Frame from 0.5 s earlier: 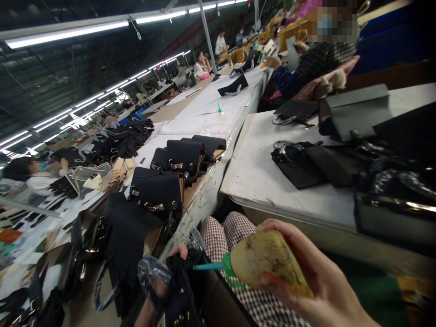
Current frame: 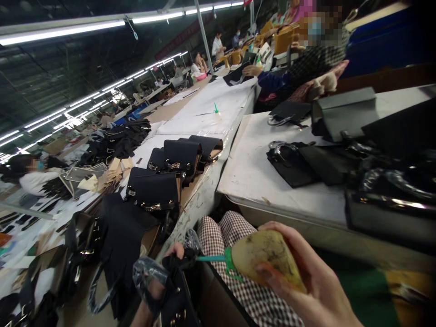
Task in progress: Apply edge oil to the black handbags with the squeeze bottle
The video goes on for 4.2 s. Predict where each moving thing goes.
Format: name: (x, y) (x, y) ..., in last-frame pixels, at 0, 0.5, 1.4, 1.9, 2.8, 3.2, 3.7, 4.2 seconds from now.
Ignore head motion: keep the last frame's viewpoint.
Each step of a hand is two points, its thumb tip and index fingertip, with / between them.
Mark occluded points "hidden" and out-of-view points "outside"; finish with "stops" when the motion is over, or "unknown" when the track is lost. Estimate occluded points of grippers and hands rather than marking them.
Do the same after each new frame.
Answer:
yellowish squeeze bottle with green nozzle: (261, 259) (256, 257) (257, 236) (268, 250) (267, 249) (276, 264) (285, 253) (286, 250)
black handbag with plastic-wrapped handles: (190, 296) (188, 295) (207, 294) (209, 296) (213, 300) (213, 301) (214, 290) (226, 294)
right hand: (260, 257)/(263, 231) (254, 261)/(259, 234) (253, 241)/(256, 220) (262, 255)/(260, 234) (264, 259)/(261, 229) (269, 275)/(266, 251) (277, 250)/(277, 241) (282, 251)/(283, 236)

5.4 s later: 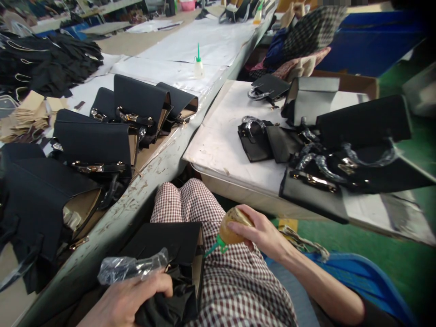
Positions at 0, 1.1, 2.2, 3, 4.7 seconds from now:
yellowish squeeze bottle with green nozzle: (234, 227) (238, 239) (251, 254) (226, 210) (231, 227)
black handbag with plastic-wrapped handles: (163, 268) (166, 271) (158, 219) (173, 249) (184, 240)
left hand: (156, 302)/(169, 303) (157, 296)/(166, 302) (146, 196)/(145, 189) (159, 238)/(159, 206) (195, 260)/(198, 212)
right hand: (229, 221)/(231, 218) (234, 232)/(236, 231) (253, 232)/(226, 251) (230, 191)/(212, 196) (236, 202)/(215, 218)

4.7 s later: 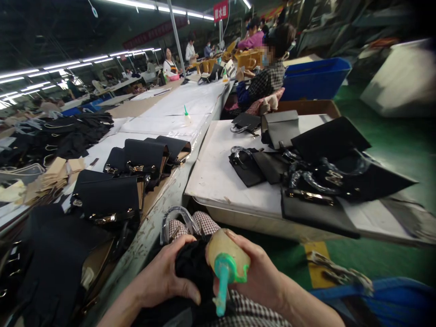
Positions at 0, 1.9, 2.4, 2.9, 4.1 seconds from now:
yellowish squeeze bottle with green nozzle: (227, 257) (229, 243) (230, 247) (242, 231) (225, 233)
black handbag with plastic-wrapped handles: (191, 277) hidden hidden (169, 299) (173, 301)
right hand: (227, 233)/(213, 250) (224, 248)/(232, 217) (226, 250)/(233, 222) (241, 233)/(242, 217) (221, 241)/(223, 220)

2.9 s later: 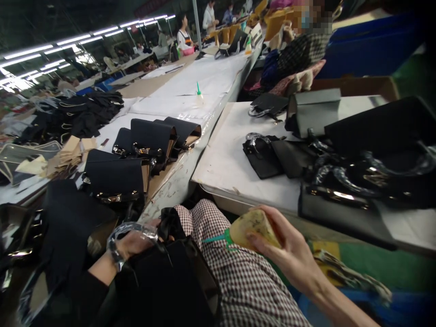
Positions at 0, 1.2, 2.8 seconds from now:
yellowish squeeze bottle with green nozzle: (252, 230) (231, 229) (262, 230)
left hand: (167, 239)/(170, 239) (177, 238)/(180, 236) unknown
right hand: (250, 232)/(253, 214) (226, 237)/(230, 215) (259, 227)/(260, 221)

